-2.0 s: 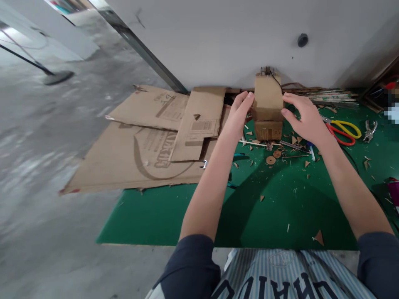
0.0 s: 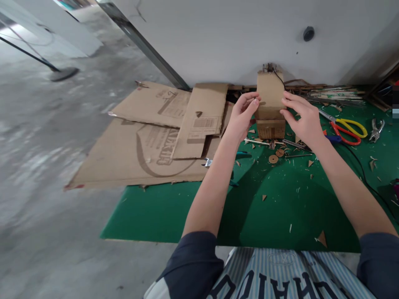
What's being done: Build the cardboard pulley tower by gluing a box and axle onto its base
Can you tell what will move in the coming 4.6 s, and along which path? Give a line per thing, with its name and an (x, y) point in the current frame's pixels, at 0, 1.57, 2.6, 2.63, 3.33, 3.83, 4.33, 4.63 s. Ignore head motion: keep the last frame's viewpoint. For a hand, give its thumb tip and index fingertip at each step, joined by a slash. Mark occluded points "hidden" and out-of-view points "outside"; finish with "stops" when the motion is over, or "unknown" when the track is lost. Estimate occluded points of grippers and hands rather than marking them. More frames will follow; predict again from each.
cardboard pulley tower: (271, 103) (274, 68) (282, 84) (281, 83) (270, 90) (266, 90) stops
wooden stick axle with cardboard piece: (259, 143) (259, 143) (259, 143) (259, 143) (259, 143) (259, 143) (243, 139) (257, 147)
left hand: (260, 98)/(259, 97) (265, 110)/(257, 89) unknown
right hand: (282, 111)/(274, 100) (315, 93)/(304, 70) (289, 105)/(286, 101) (289, 105)/(286, 99) (301, 98)/(298, 85) (304, 151)/(295, 129) (297, 158)/(292, 154) (297, 156)/(295, 154)

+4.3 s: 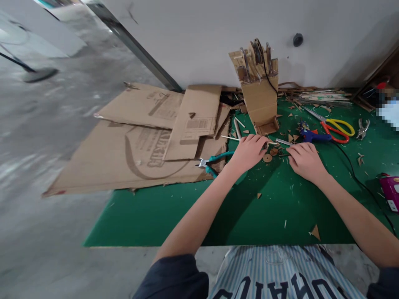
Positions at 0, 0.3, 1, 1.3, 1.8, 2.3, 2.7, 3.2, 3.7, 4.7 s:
cardboard pulley tower: (259, 91) (259, 91) (262, 91) (258, 85) (274, 98) (277, 102) (276, 100) stops
blue hot glue gun: (310, 135) (310, 135) (310, 139) (320, 133) (302, 152) (293, 151) (291, 149) stops
wooden stick axle with cardboard piece: (237, 139) (251, 146) (249, 157) stops
left hand: (263, 150)/(268, 144) (262, 150)/(260, 133) (251, 111)/(251, 111) (252, 104)/(250, 108) (264, 122)/(260, 125) (268, 125)/(262, 128) stops
right hand: (290, 156)/(285, 153) (290, 155)/(288, 153) (316, 141)/(315, 128) (317, 136)/(319, 129) (296, 156)/(297, 153) (290, 157)/(292, 155) (287, 155)/(290, 156) (288, 153)/(291, 156) (288, 154)/(294, 158) (284, 154)/(283, 151)

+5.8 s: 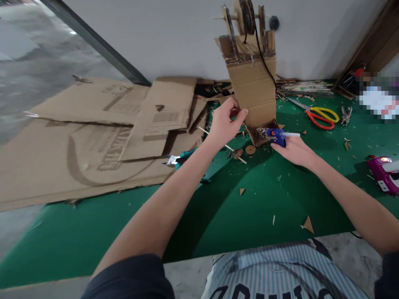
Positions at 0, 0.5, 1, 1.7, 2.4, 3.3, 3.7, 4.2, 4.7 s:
blue hot glue gun: (275, 136) (277, 141) (272, 144) (274, 146) (274, 145) (273, 144) (275, 142) stops
right hand: (273, 143)/(272, 142) (276, 146)/(279, 146) (275, 150)/(280, 147) (285, 152)/(287, 149) (281, 152)/(285, 147) (284, 150)/(287, 147) stops

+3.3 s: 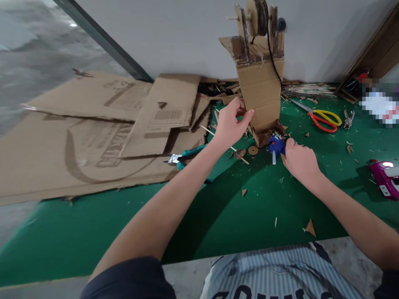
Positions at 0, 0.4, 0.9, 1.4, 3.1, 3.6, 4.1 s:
cardboard pulley tower: (261, 80) (260, 80) (259, 80) (261, 80) hidden hidden (241, 69)

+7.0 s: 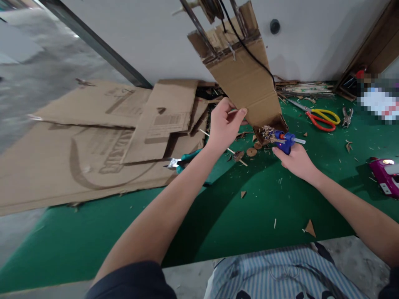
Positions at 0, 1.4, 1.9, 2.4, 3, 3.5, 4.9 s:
cardboard pulley tower: (243, 71) (244, 73) (244, 71) (242, 71) (242, 72) (235, 69) (213, 55)
blue hot glue gun: (282, 140) (282, 141) (281, 141) (282, 140) (286, 143) (293, 139) (302, 126)
left hand: (247, 111)/(242, 108) (248, 111)/(243, 109) (248, 111)/(242, 109) (247, 110)/(242, 108) (247, 109)/(242, 109) (242, 106)/(239, 106) (223, 97)/(217, 96)
right hand: (272, 148)/(279, 154) (273, 149)/(277, 152) (272, 149)/(274, 151) (273, 149)/(280, 154) (274, 149)/(279, 148) (277, 143)/(279, 145) (306, 134)/(306, 120)

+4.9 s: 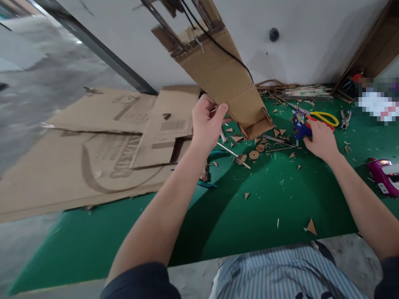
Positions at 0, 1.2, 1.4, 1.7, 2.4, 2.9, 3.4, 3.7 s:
cardboard pulley tower: (217, 66) (253, 85) (255, 86) (256, 85) (260, 82) stops
left hand: (227, 104)/(221, 103) (253, 115)/(248, 115) (253, 115)/(249, 114) (252, 113)/(250, 112) (251, 147)/(254, 113) (256, 149)/(258, 117) (263, 144)/(260, 112) (264, 146)/(260, 110)
right hand: (305, 136)/(305, 123) (287, 139)/(295, 127) (289, 141)/(293, 127) (286, 141)/(293, 128) (285, 139)/(293, 126) (284, 138)/(292, 127) (288, 134)/(294, 126) (288, 133)/(294, 126)

